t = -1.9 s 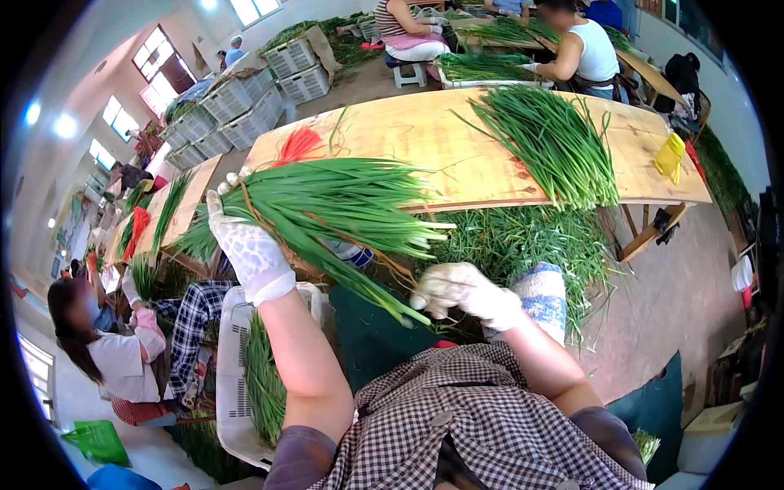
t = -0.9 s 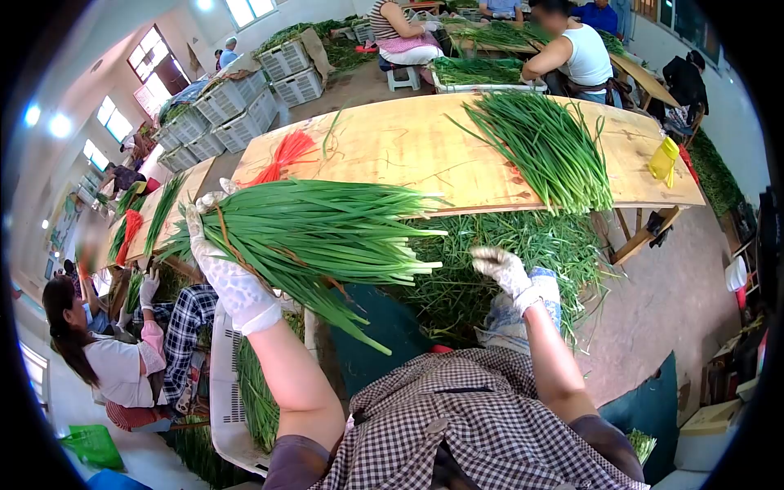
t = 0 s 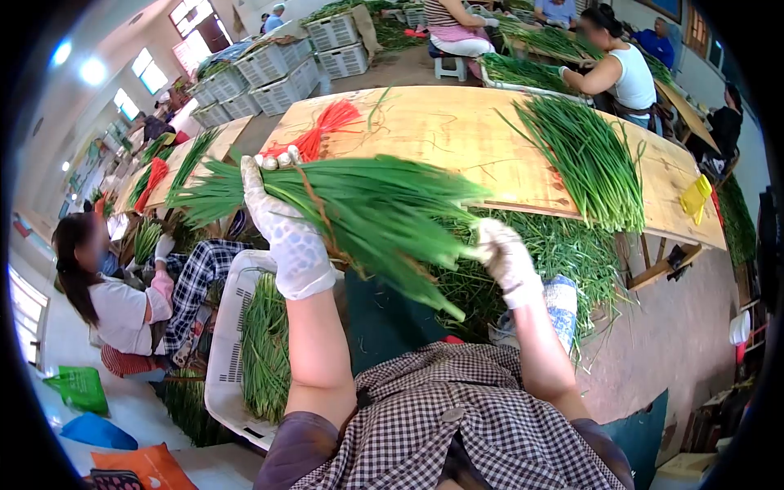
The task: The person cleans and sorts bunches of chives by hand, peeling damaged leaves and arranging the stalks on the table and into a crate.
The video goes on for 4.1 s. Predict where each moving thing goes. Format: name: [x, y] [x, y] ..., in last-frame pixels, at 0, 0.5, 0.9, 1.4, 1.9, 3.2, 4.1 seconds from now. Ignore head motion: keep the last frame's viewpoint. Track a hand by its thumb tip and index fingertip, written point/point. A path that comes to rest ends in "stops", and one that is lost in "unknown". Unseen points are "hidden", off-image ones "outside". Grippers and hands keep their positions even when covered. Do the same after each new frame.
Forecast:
large bunch of green chives: [355, 211] [532, 121] [379, 195] [376, 190] [380, 179] [367, 173] [380, 195]
left hand: [246, 161]/[263, 165] [476, 168]/[477, 122] [349, 83]/[350, 96] [316, 108]/[320, 116] [321, 108]/[325, 115] [281, 119]/[295, 116] [295, 130]/[308, 132]
right hand: [489, 223]/[480, 220] [433, 235]/[437, 215] [563, 209]/[554, 194] [489, 267]/[488, 252] [420, 253]/[434, 239] [466, 263]/[460, 261] [492, 208]/[481, 199]

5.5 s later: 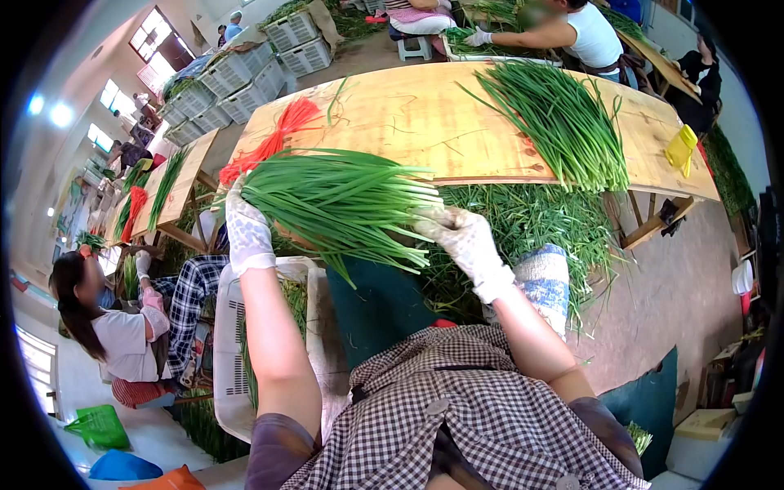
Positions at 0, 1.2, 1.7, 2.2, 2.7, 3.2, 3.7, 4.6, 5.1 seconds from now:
large bunch of green chives: [331, 198] [333, 229] [326, 240] [306, 244] [304, 265] [318, 256] [325, 257] [318, 239] [315, 234]
left hand: [242, 175]/[255, 168] [242, 181]/[251, 175] [231, 194]/[240, 188] [201, 203]/[211, 209] [197, 209]/[205, 216] [206, 204]/[216, 214] [215, 197]/[226, 207] [220, 182]/[228, 186] [212, 184]/[221, 190]
right hand: [420, 229]/[420, 216] [471, 241]/[473, 243] [432, 234]/[432, 206] [504, 230]/[503, 226] [422, 278]/[420, 269] [412, 254]/[425, 228] [409, 236]/[402, 232] [524, 208]/[521, 209] [494, 213]/[488, 203]

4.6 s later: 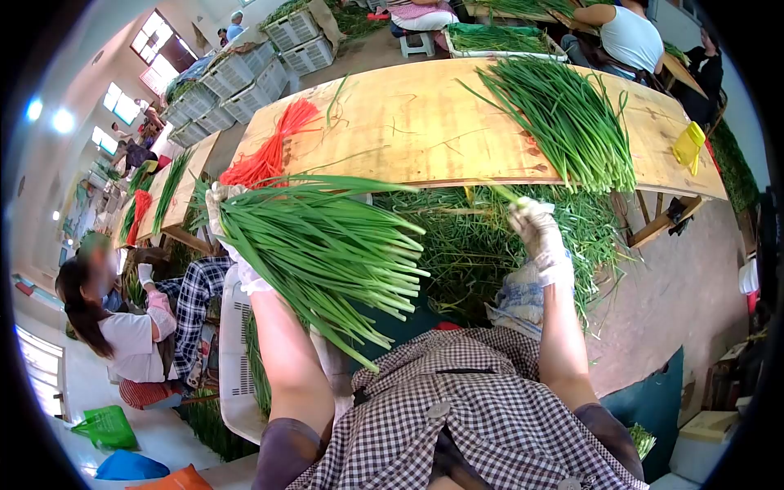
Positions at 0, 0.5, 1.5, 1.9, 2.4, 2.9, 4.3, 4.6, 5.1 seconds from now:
large bunch of green chives: [316, 245] [314, 240] [391, 136] [410, 119] [429, 129] stops
small handful of chive stalks: hidden hidden hidden [358, 190] [385, 182] [382, 191] [312, 234] [317, 231] [322, 223]
left hand: [214, 192]/[222, 196] [206, 195]/[215, 200] [344, 54]/[345, 58] [335, 195]/[338, 198] [387, 199]/[393, 196] [392, 214]/[394, 202] [337, 233]/[343, 247] [336, 235]/[340, 245] [341, 228]/[346, 241]
right hand: [527, 211]/[524, 213] [495, 217]/[489, 207] [440, 120]/[451, 106] [400, 202]/[384, 173] [397, 235]/[407, 222] [406, 223]/[405, 222] [424, 280]/[427, 266] [424, 284]/[425, 268] [497, 234]/[501, 223]

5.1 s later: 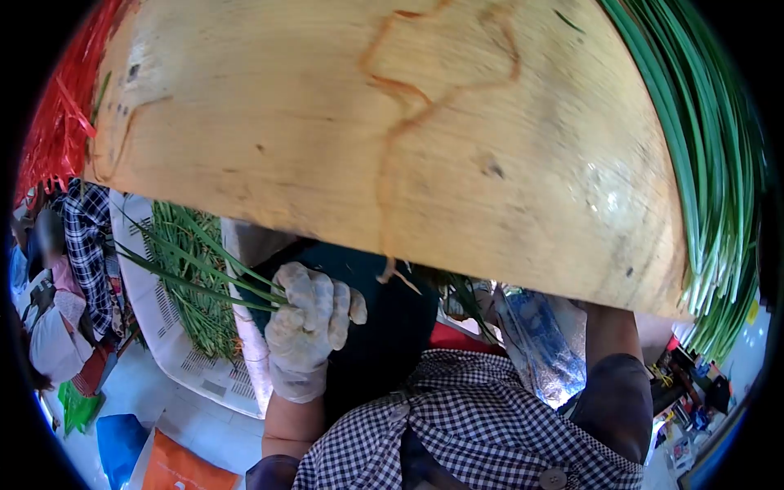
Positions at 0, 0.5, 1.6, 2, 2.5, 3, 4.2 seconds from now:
small handful of chive stalks: [220, 272] [271, 274] [257, 263] [209, 304] [429, 424] [459, 380] outside
left hand: [288, 314]/[302, 326] [339, 312]/[340, 327] [345, 306]/[353, 300] [306, 326]/[329, 360] [433, 425]/[460, 403] [459, 437]/[469, 410] outside
right hand: [563, 241]/[572, 217] [541, 250]/[548, 235] [523, 215]/[525, 202] [581, 404]/[587, 399] [508, 485]/outside [489, 442]/[476, 418] [472, 410]/[475, 400]

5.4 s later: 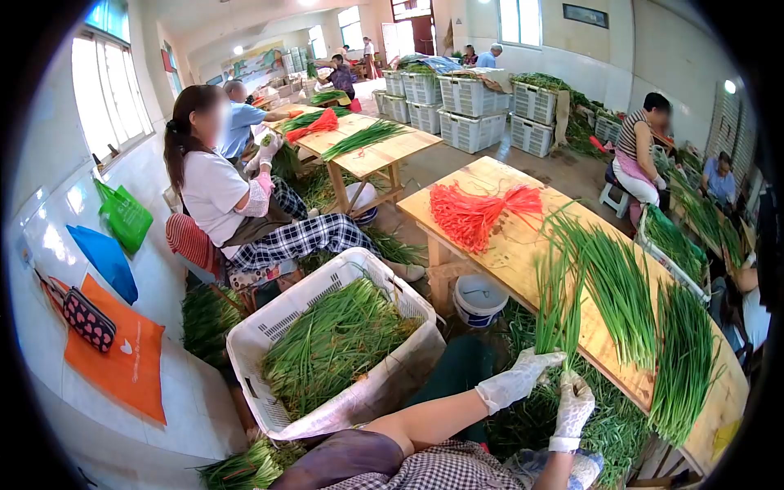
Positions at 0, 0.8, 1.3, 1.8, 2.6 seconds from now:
small handful of chive stalks: [557, 309] [558, 311] [566, 335] [559, 308] [557, 317]
left hand: [564, 355]/[562, 353] [562, 350]/[559, 344] [559, 371]/[557, 370] [561, 345]/[562, 340] [561, 365]/[560, 360]
right hand: [570, 374]/[569, 375] [563, 409]/[561, 413] [555, 394]/[557, 392] [551, 419]/[555, 419] [562, 388]/[557, 385]

